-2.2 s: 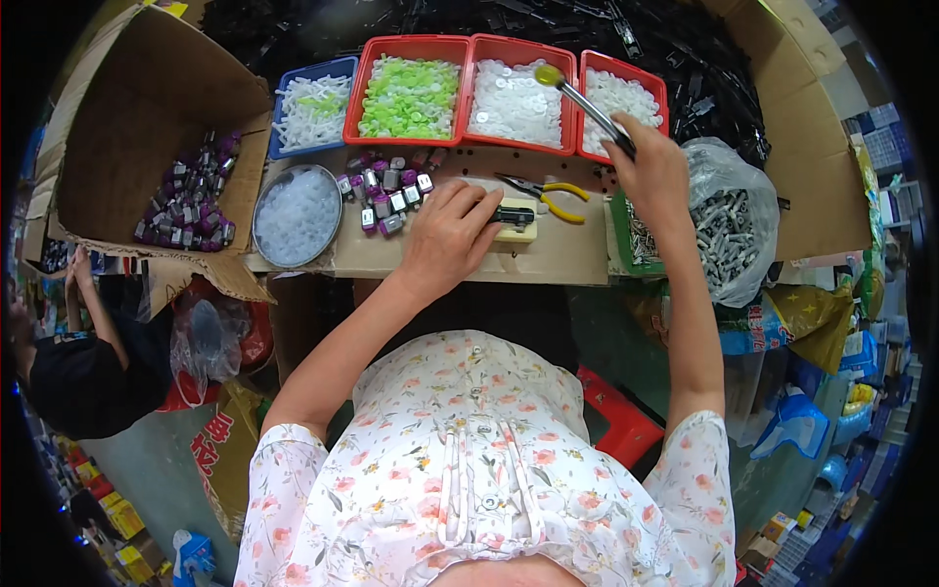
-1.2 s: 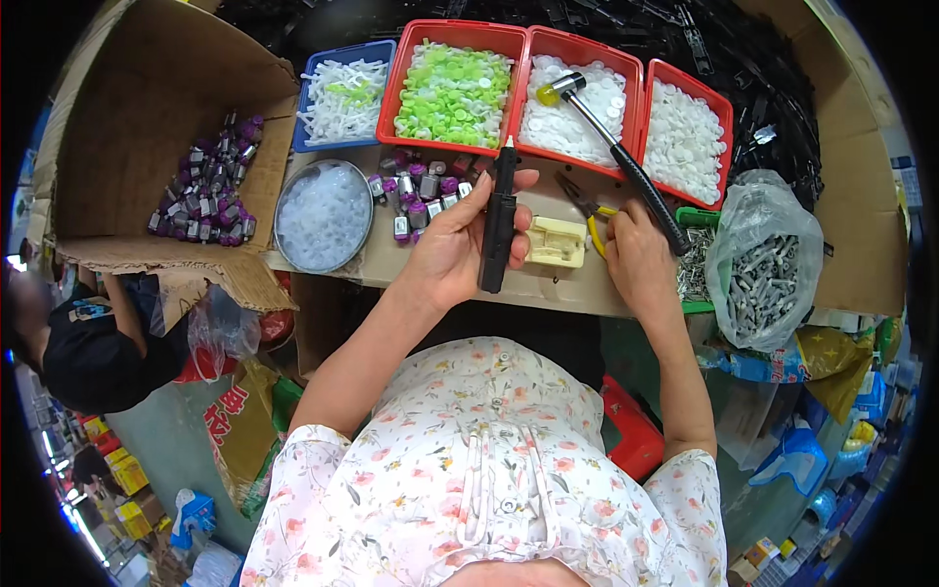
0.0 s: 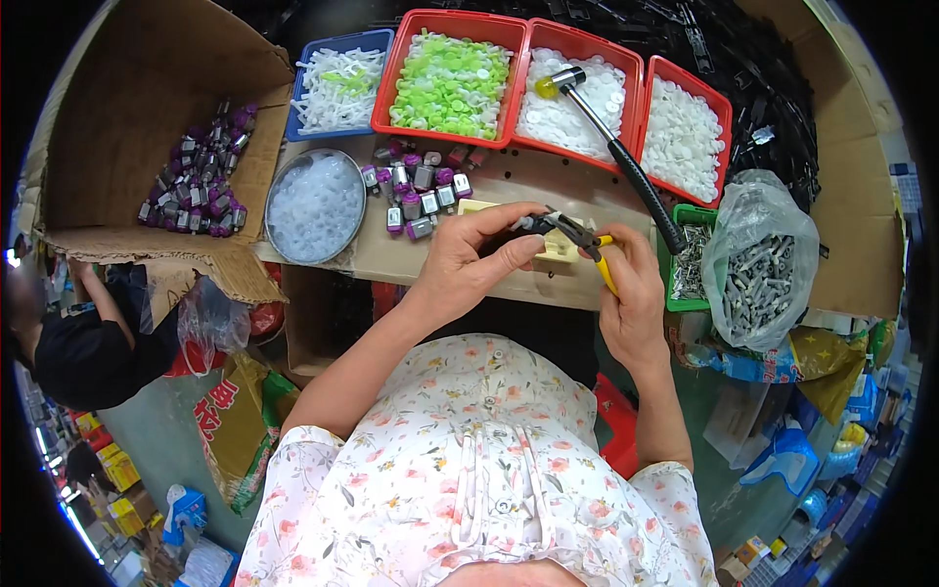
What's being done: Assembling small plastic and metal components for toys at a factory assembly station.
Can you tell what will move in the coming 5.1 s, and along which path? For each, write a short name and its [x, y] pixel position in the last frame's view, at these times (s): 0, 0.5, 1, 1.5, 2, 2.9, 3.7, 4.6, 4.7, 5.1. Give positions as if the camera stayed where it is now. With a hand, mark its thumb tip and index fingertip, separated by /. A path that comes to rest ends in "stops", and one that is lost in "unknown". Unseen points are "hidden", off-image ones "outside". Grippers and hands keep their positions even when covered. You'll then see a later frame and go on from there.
yellow-handled pliers: [587, 241] [574, 299] [614, 231] [596, 213] stops
assembled black toy mechanism: [514, 232] [484, 321] [448, 275] [360, 317] hidden hidden hidden hidden hidden hidden
black plastic housing shell: hidden hidden hidden hidden hidden outside [524, 225] stops
left hand: [530, 244]/[541, 214] [496, 277]/[523, 319] [435, 201]/[478, 215] [374, 326]/[372, 318] [481, 29]/[467, 22] outside [518, 201]/[527, 170] [499, 265]/[505, 224] stops
right hand: [619, 280]/[600, 253] [598, 305]/[596, 300] [636, 266]/[621, 231] [605, 255]/[610, 213] [604, 255]/[612, 214] [598, 230]/[597, 189] [565, 253]/[553, 235] [563, 262]/[549, 232] stops

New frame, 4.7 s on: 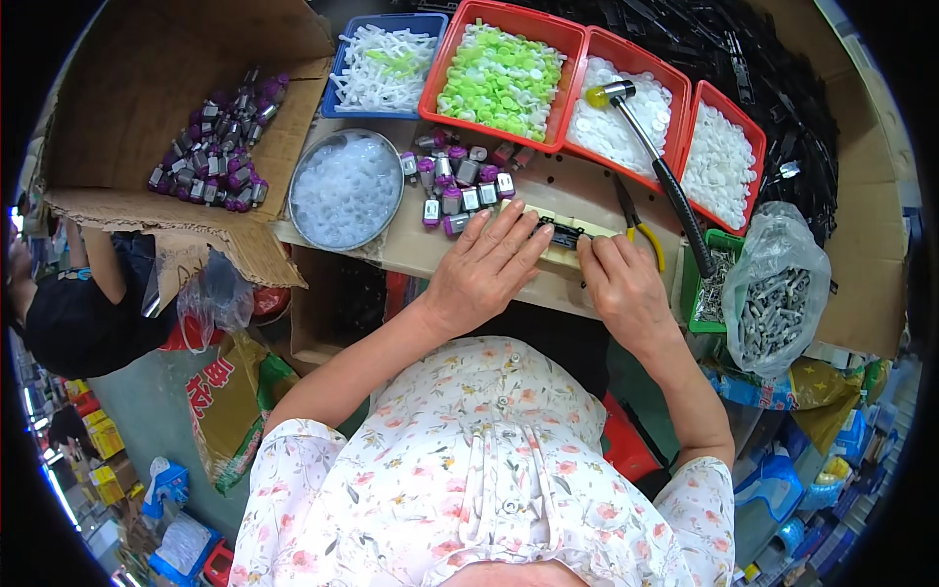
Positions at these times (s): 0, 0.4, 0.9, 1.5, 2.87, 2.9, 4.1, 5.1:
small motor with purple cap: hidden hidden hidden [500, 181] [540, 236] [539, 236] [522, 223] [521, 226]
left hand: [529, 271]/[543, 230] [527, 276]/[544, 233] [510, 275]/[526, 233] [474, 222]/[482, 191] [525, 228]/[543, 220] [523, 230]/[542, 222] [491, 227]/[488, 203] [512, 241]/[509, 221]
right hand: [594, 274]/[584, 242] [600, 276]/[588, 248] [590, 265]/[581, 245] [502, 182]/[520, 177] [554, 245]/[552, 217] [553, 246]/[551, 218] [530, 236]/[535, 214] [726, 268]/[733, 260]

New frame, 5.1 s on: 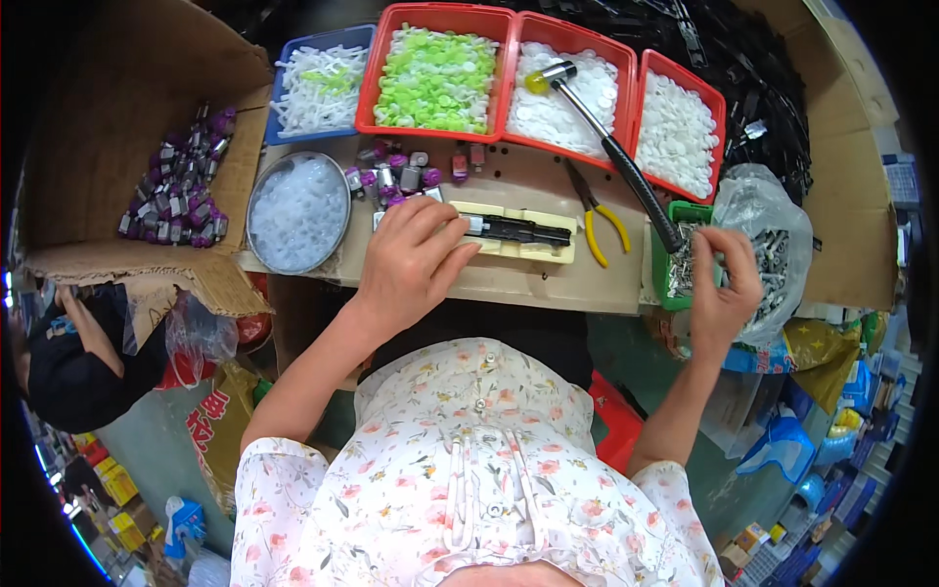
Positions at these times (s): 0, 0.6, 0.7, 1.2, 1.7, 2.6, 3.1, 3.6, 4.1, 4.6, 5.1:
small white plastic gear: hidden hidden hidden hidden [488, 102] hidden hidden [557, 196] [553, 207] [541, 219] [517, 225]
thin metal axle pin: hidden hidden hidden hidden [702, 239] [653, 218] [642, 235] [584, 207] [560, 210] [547, 220] [523, 219]
left hand: [465, 241]/[459, 221] [478, 111]/[476, 100] [474, 108]/[473, 99] [458, 110]/[468, 95] [476, 99]/[487, 80] [541, 187]/[550, 174] [537, 182]/[535, 181] [551, 189]/[546, 198] [545, 208]/[543, 207] [537, 235]/[546, 205] [509, 237]/[518, 211]
right hand: [695, 240]/[701, 231] [682, 259]/[686, 254] [682, 257]/[686, 253] [677, 255]/[682, 253] [700, 247]/[700, 238] [654, 220]/[656, 211] [645, 237]/[645, 230] [593, 215]/[596, 205] [569, 218]/[573, 211] [557, 216]/[553, 212] [530, 231]/[536, 221]

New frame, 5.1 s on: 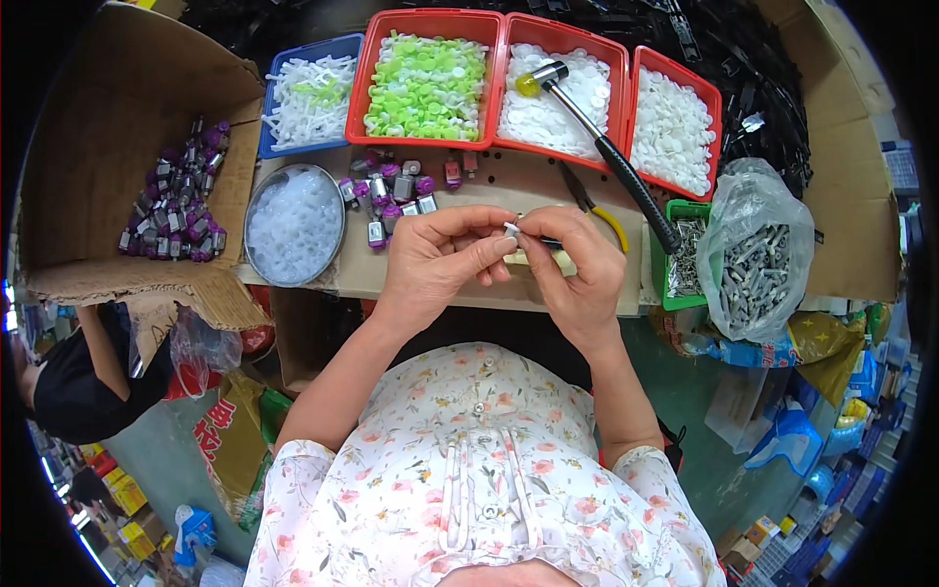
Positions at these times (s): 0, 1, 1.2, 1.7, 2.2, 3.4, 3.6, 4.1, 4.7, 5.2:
small white plastic gear: [511, 230] [489, 234] [488, 232] hidden hidden [485, 233] [485, 233] [485, 233] hidden hidden
thin metal axle pin: [516, 225] [493, 231] [493, 229] hidden hidden hidden hidden hidden hidden hidden
round white plastic gear: hidden hidden hidden hidden hidden hidden [552, 102] [549, 115] [540, 174] [537, 190]
thin metal axle pin: hidden hidden hidden hidden hidden [681, 244] [699, 235] [584, 169] [543, 183] [539, 195]
left hand: [503, 243]/[512, 216] [476, 270]/[484, 243] [482, 272]/[486, 242] [485, 264]/[487, 242] [501, 226]/[504, 200] [526, 103]/[521, 99] [546, 110]/[541, 96] [546, 118]/[546, 106] [527, 184]/[537, 163] [520, 207]/[538, 182]
right hand: [524, 237]/[529, 226] [507, 234]/[504, 224] [512, 233]/[507, 221] [538, 233]/[539, 220] [687, 272]/[689, 264] [686, 253]/[690, 246] [697, 240]/[700, 235] [593, 178]/[598, 171] [550, 192]/[552, 186] [545, 200]/[548, 193]

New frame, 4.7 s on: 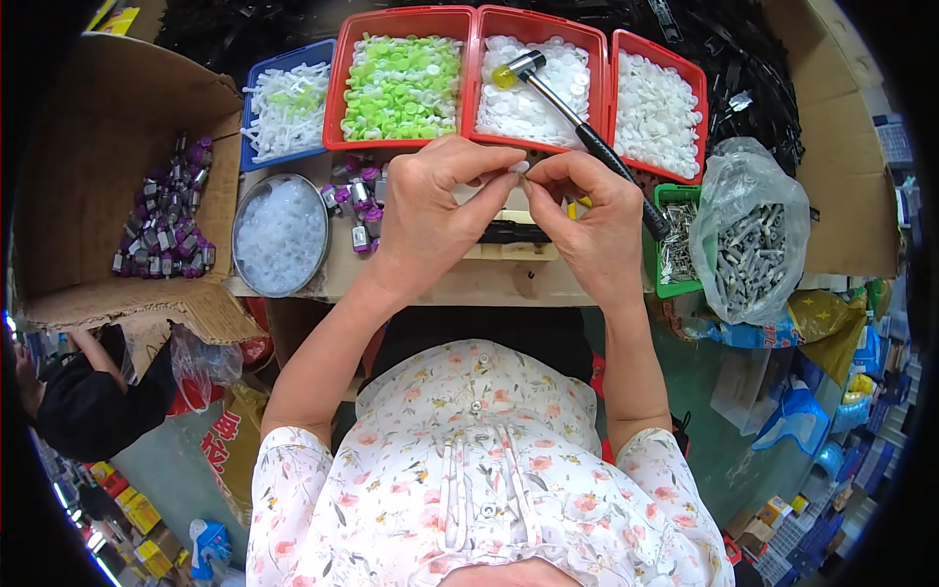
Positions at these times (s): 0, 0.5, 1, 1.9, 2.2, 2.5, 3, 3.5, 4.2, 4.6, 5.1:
round white plastic gear: [519, 167] [518, 184] [508, 191] [491, 238] [488, 237] stops
thin metal axle pin: [524, 176] [521, 188] [510, 197] [494, 237] [491, 236] hidden hidden hidden hidden hidden hidden
left hand: [507, 178]/[516, 156] [501, 202]/[517, 176] [493, 207]/[502, 184] [479, 253]/[477, 213] [471, 260]/[474, 230] [470, 272]/[480, 244] [468, 270]/[480, 241] [466, 274]/[482, 244] [462, 274]/[481, 245] [466, 279]/[480, 247] [457, 277]/[482, 247]
right hand: [532, 185]/[533, 178] [527, 193]/[530, 186] [519, 206]/[522, 192] [508, 239]/[508, 229] [506, 236]/[506, 224] [504, 233]/[503, 221] [504, 234]/[499, 212] [502, 237]/[499, 224] [503, 238]/[498, 211] [505, 238]/[497, 218] [507, 237]/[502, 225]

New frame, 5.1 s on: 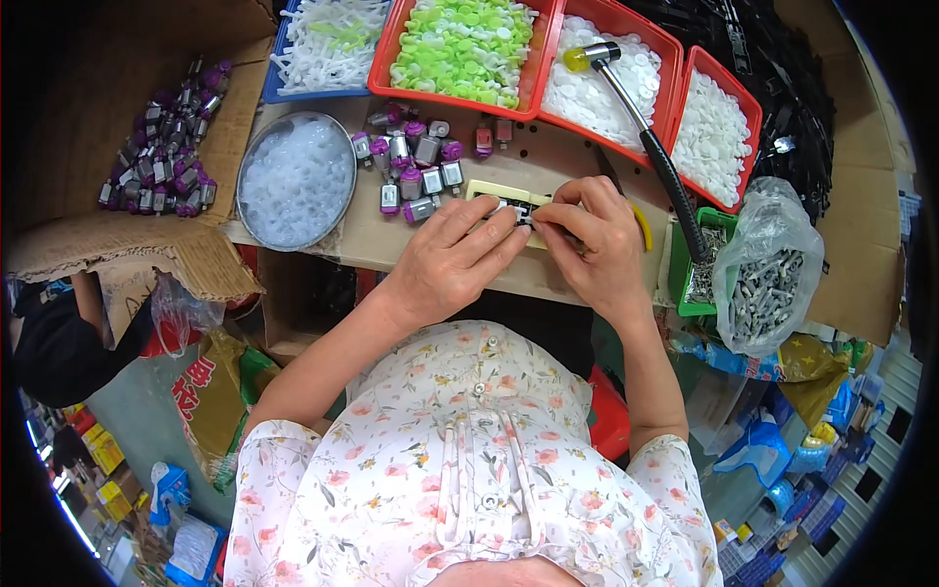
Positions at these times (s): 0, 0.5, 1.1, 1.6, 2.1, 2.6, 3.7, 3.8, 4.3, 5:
round white plastic gear: [524, 216] [524, 215] [517, 214] [544, 225] [574, 237] [573, 253] [580, 268] [578, 273] [560, 274] [568, 266]
thin metal axle pin: hidden hidden hidden hidden hidden hidden [629, 296] [595, 282] [573, 281] [573, 268]
left hand: [484, 256]/[520, 231] [497, 256]/[521, 228] [486, 244]/[512, 228] [539, 246]/[559, 220] [568, 252]/[581, 219] [563, 266]/[577, 236] [572, 286]/[584, 251] [568, 293]/[583, 257] [553, 293]/[567, 262] [555, 275]/[577, 231]
right hand: [546, 225]/[545, 212] [544, 224]/[547, 207] [597, 224]/[601, 202] [606, 238]/[613, 228] [706, 278]/[714, 269] [703, 267]/[706, 260] [646, 300]/[658, 295] [612, 297]/[620, 292] [588, 291]/[596, 286] [584, 277]/[587, 259]

